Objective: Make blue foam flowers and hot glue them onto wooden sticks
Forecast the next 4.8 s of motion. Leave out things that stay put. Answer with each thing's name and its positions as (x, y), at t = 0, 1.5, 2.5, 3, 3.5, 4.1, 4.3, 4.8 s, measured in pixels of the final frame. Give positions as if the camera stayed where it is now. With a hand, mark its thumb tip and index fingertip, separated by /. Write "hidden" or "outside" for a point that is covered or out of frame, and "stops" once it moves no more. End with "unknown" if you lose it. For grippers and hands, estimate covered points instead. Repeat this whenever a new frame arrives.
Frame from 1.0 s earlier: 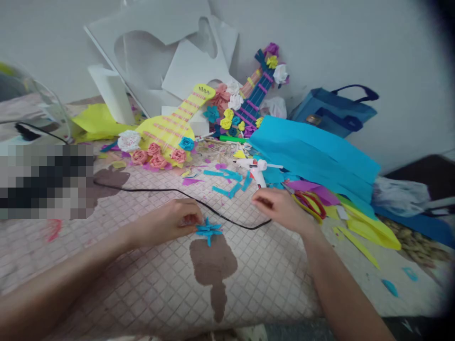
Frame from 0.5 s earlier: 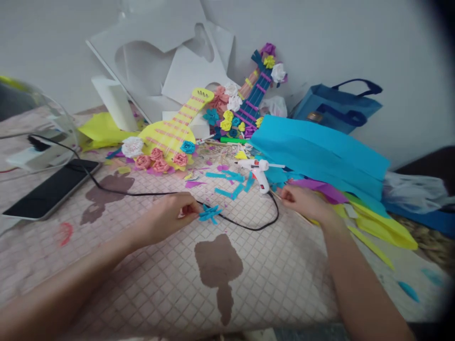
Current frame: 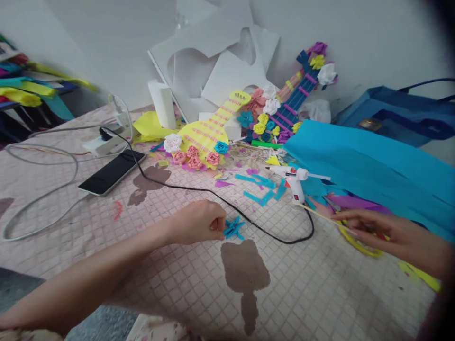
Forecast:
thin wooden stick: (336, 223) (259, 225) (255, 237) (257, 231) (265, 224) (265, 227) (261, 218) (268, 224)
left hand: (228, 238)/(228, 237) (235, 220)/(237, 224) (238, 228)/(237, 233) (239, 226)/(239, 232) (240, 225)/(243, 230) (252, 223)/(248, 223) (237, 203)/(234, 205) (231, 232)/(231, 230)
right hand: (361, 232)/(352, 219) (261, 229)/(255, 225) (255, 239)/(257, 244) (256, 235)/(257, 237) (270, 227)/(261, 223) (264, 227)/(258, 226) (271, 222)/(263, 221) (273, 228)/(259, 227)

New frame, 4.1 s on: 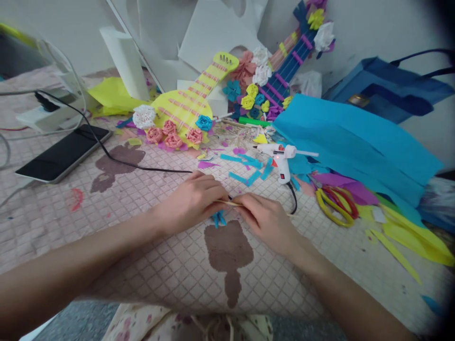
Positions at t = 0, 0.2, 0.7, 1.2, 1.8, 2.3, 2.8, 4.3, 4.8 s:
small blue foam flower: (219, 218) (219, 218) (216, 216) (216, 214) (218, 217) (220, 214) (221, 214) (218, 212) (222, 208)
thin wooden stick: (249, 207) (245, 199) (252, 204) (251, 214) (250, 220) stops
left hand: (235, 205)/(231, 204) (218, 184)/(215, 187) (214, 215)/(213, 213) (210, 211)/(210, 216) (225, 229)/(225, 226) (222, 229)/(219, 228) (224, 227)/(219, 229) (214, 216)/(220, 217) (218, 221)/(219, 223)
right hand: (247, 208)/(241, 207) (255, 202)/(247, 202) (257, 208)/(243, 208) (245, 225)/(235, 225) (239, 228)/(233, 228) (238, 228)/(234, 229) (237, 227)/(234, 228) stops

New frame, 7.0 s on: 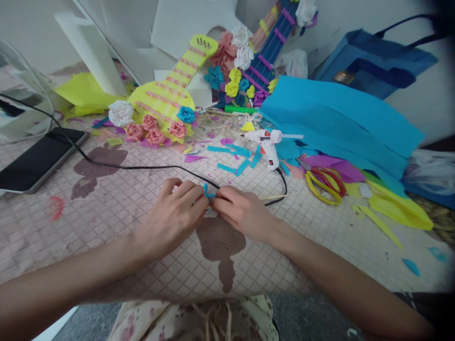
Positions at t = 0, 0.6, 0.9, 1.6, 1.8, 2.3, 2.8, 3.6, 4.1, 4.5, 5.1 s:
left hand: (210, 210)/(208, 214) (213, 205)/(207, 210) (211, 204)/(207, 208) (211, 206)/(208, 208) (210, 206)/(208, 208) (210, 206)/(207, 209) (210, 207)/(208, 210) (212, 210)/(210, 209) (211, 209)/(211, 211) (214, 213)/(209, 214) (211, 215)/(216, 219)

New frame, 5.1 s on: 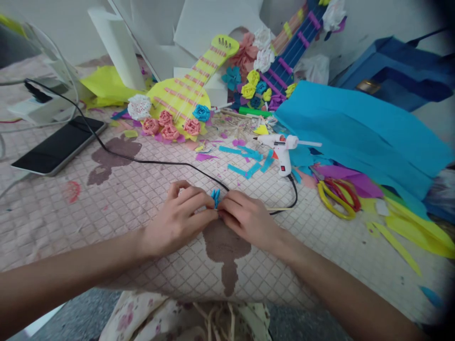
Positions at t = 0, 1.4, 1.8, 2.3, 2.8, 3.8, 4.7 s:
small blue foam flower: (215, 198) (214, 200) (215, 203) (216, 204) (216, 205) (217, 209) (219, 210)
right hand: (228, 215)/(227, 215) (229, 215)/(225, 215) (229, 216)/(229, 219) (229, 216)/(229, 220) (232, 215)/(229, 216) (232, 211)/(229, 205) (236, 219)/(228, 217)

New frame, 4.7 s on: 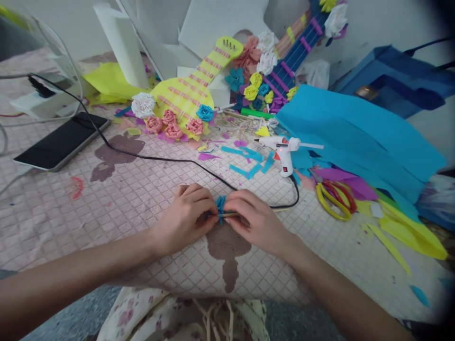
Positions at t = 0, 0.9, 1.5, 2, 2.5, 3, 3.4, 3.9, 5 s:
right hand: (238, 217)/(231, 216) (235, 221)/(230, 224) (236, 220)/(232, 225) (237, 221)/(233, 224) (236, 223)/(235, 227) (239, 222)/(236, 226) (238, 222)/(237, 227) (239, 220)/(238, 227) (232, 234)/(237, 235)

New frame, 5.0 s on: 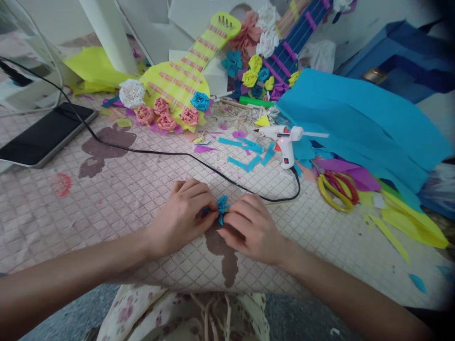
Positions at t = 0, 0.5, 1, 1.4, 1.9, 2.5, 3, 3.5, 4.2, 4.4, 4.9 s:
thin wooden stick: (247, 208) (247, 209) (256, 217) (257, 218) (263, 223) (310, 183) (302, 179) stops
white hot glue gun: (284, 139) (284, 139) (284, 139) (284, 139) (284, 139) (284, 139) (284, 139) (290, 139) (286, 215) (281, 215) (277, 216)
right hand: (231, 230)/(236, 230) (237, 216)/(234, 223) (240, 217)/(241, 222) (244, 220)/(245, 222) (271, 227)/(267, 229) (327, 187)/(321, 187) (313, 154)/(313, 149) (290, 152)/(291, 159) (288, 234)/(296, 237) (288, 231)/(286, 233) (284, 232)/(293, 236)

